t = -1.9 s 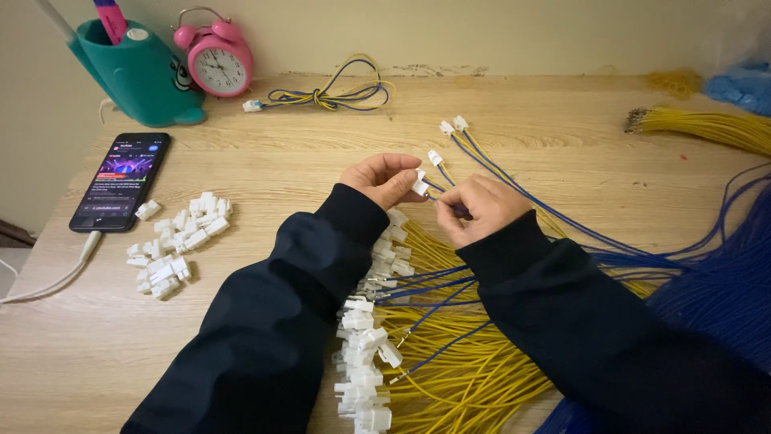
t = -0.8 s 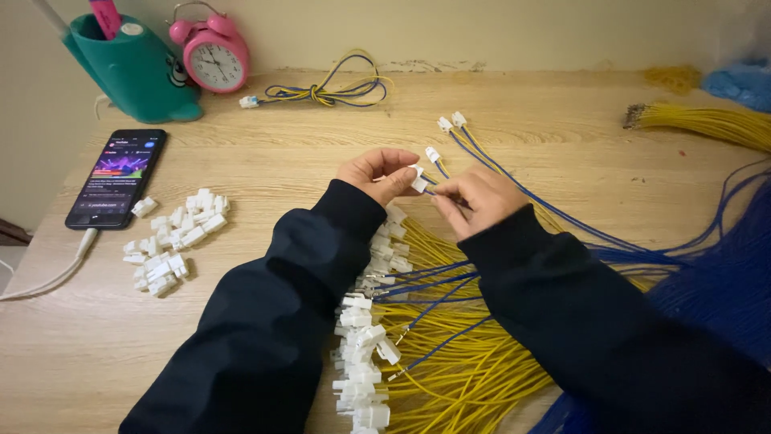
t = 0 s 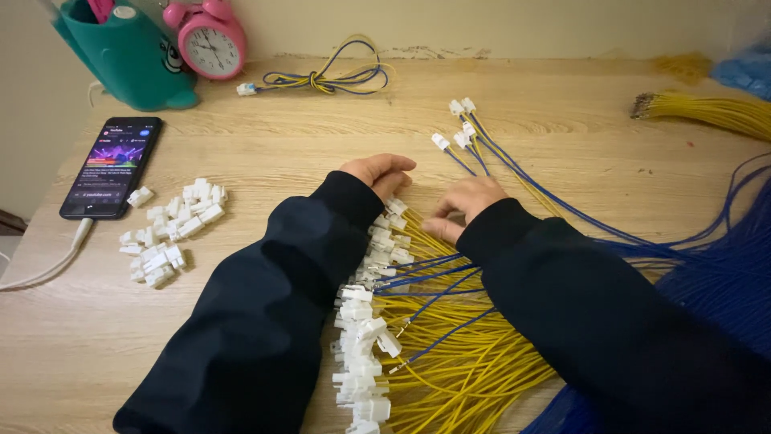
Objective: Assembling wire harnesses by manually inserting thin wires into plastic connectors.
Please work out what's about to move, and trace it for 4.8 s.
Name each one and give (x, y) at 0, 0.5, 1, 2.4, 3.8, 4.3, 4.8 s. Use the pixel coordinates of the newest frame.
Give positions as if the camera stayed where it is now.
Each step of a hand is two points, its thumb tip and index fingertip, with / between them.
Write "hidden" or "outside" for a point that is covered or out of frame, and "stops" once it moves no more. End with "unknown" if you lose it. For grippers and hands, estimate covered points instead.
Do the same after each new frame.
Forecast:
thin blue wire: hidden (406, 269) (422, 192) (417, 162) (406, 191) (411, 190) (412, 188)
left hand: (401, 176)/(413, 165) (416, 181)/(420, 189) (406, 173)/(414, 172) (407, 171)/(411, 160) (408, 164)/(412, 159) stops
right hand: (424, 225)/(436, 218) (423, 266)/(422, 259) (441, 200)/(440, 195) (455, 171)/(446, 159) (442, 192)/(444, 201) (437, 191)/(443, 199) (437, 193)/(443, 188)

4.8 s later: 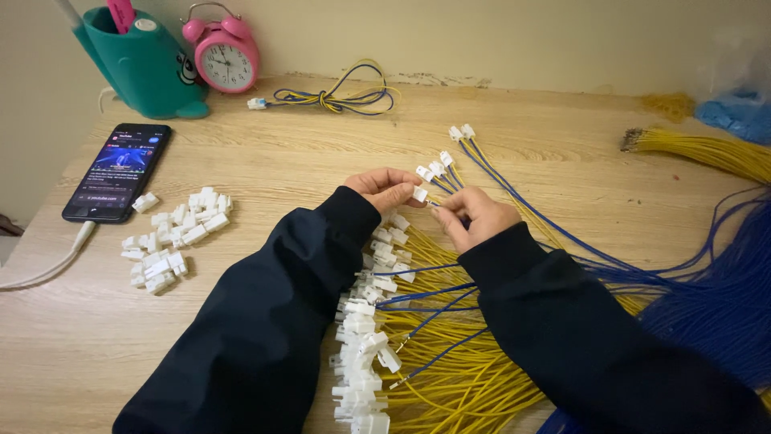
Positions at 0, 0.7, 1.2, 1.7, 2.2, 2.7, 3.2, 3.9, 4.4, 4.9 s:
white connector with yellow wire: (420, 193) (428, 200) (429, 180) (447, 175) stops
thin blue wire: (435, 205) (438, 210) (449, 193) (457, 193) stops
thin blue wire: hidden (411, 271) (411, 271) (411, 271) (411, 271) (387, 276) (431, 205) (440, 210) (437, 211) (431, 209)
right hand: (439, 210)/(446, 206) (433, 211)/(438, 212) (430, 219)/(424, 213) (425, 233)/(435, 234) (434, 216)/(441, 214) (392, 277)/(391, 273) (441, 213)/(438, 213) (448, 216)/(455, 217) (443, 215)/(449, 219) (436, 211)/(445, 219)

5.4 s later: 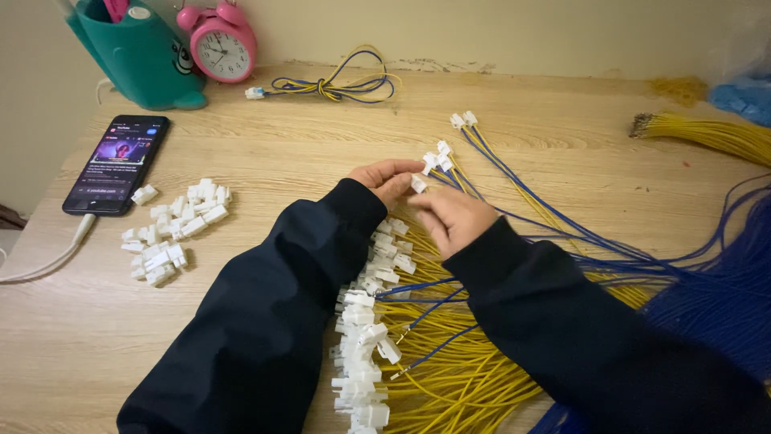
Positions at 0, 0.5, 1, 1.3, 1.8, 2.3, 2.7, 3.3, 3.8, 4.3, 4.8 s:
white connector with yellow wire: (418, 183) (423, 168) stops
thin blue wire: hidden (424, 283) (424, 283) (405, 286) (413, 281) (433, 192) (436, 194) (434, 200) (436, 197) (423, 209) (433, 198)
right hand: (422, 208)/(411, 201) (423, 223)/(434, 221) (443, 204)/(449, 200) (407, 274)/(412, 265) (415, 284)/(418, 274) (444, 204)/(444, 203) (449, 201)/(448, 201) (443, 205)/(442, 215) (444, 203)/(446, 216) (436, 213)/(434, 222) (448, 205)/(448, 209)

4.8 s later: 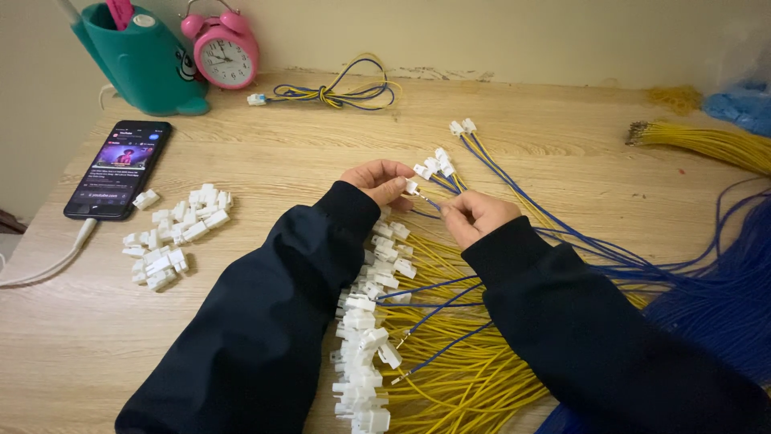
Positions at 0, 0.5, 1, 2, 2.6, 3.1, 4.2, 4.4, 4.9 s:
thin blue wire: (435, 285) (435, 285) (435, 285) (435, 285) (435, 285) (435, 285) (434, 198) (438, 194) (441, 192)
left hand: (406, 180)/(409, 172) (407, 184)/(411, 175) (411, 187)/(413, 177) (402, 182)/(413, 156) (387, 168)/(392, 152) (397, 161)/(399, 161) (403, 173)/(407, 163) stops
right hand: (448, 211)/(448, 215) (447, 210)/(447, 217) (443, 205)/(440, 211) (430, 224)/(426, 216) (448, 214)/(459, 226) (449, 209)/(458, 204) (448, 205)/(444, 202) (451, 199)/(452, 197) (456, 195)/(455, 200)

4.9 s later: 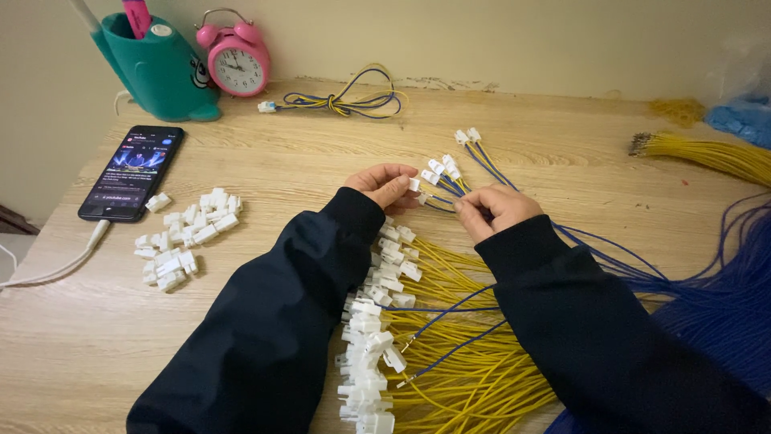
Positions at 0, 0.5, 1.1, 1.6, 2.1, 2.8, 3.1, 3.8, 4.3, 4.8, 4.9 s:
thin blue wire: (446, 200) (444, 201) (445, 199) (445, 200) (444, 200) (438, 200) (438, 199) (434, 198) (430, 194) stops
right hand: (460, 203)/(460, 208) (457, 205)/(457, 204) (458, 208)/(460, 205) (458, 207)/(460, 207) (455, 208)/(457, 207) (449, 205)/(454, 207) (449, 202)/(453, 207) (443, 199)/(444, 201) (439, 194)/(444, 196) (434, 193)/(440, 197) (434, 195)/(438, 198)

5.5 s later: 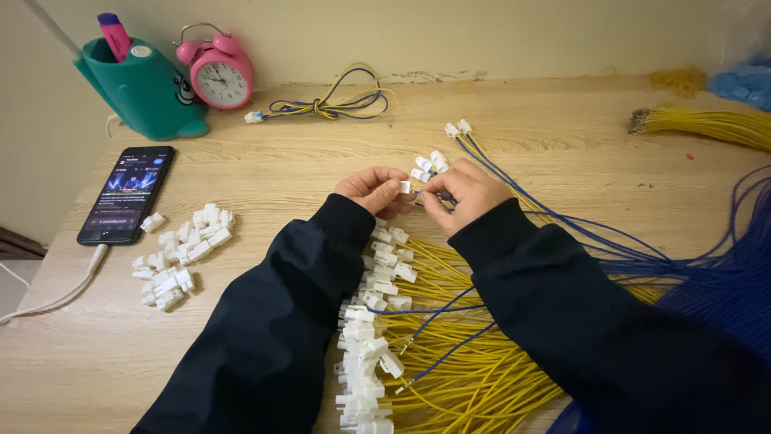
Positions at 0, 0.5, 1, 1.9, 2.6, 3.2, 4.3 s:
left hand: (400, 182)/(404, 176) (400, 183)/(404, 176) (400, 181)/(405, 174) (412, 189)/(412, 185) (415, 191)/(415, 189) (416, 197)/(414, 194) (396, 181)/(404, 176)
right hand: (424, 191)/(428, 193) (421, 193)/(427, 196) (432, 188)/(439, 190) (420, 192)/(423, 191) (420, 196)/(426, 200) (422, 200)/(423, 203) (441, 198)/(445, 196)

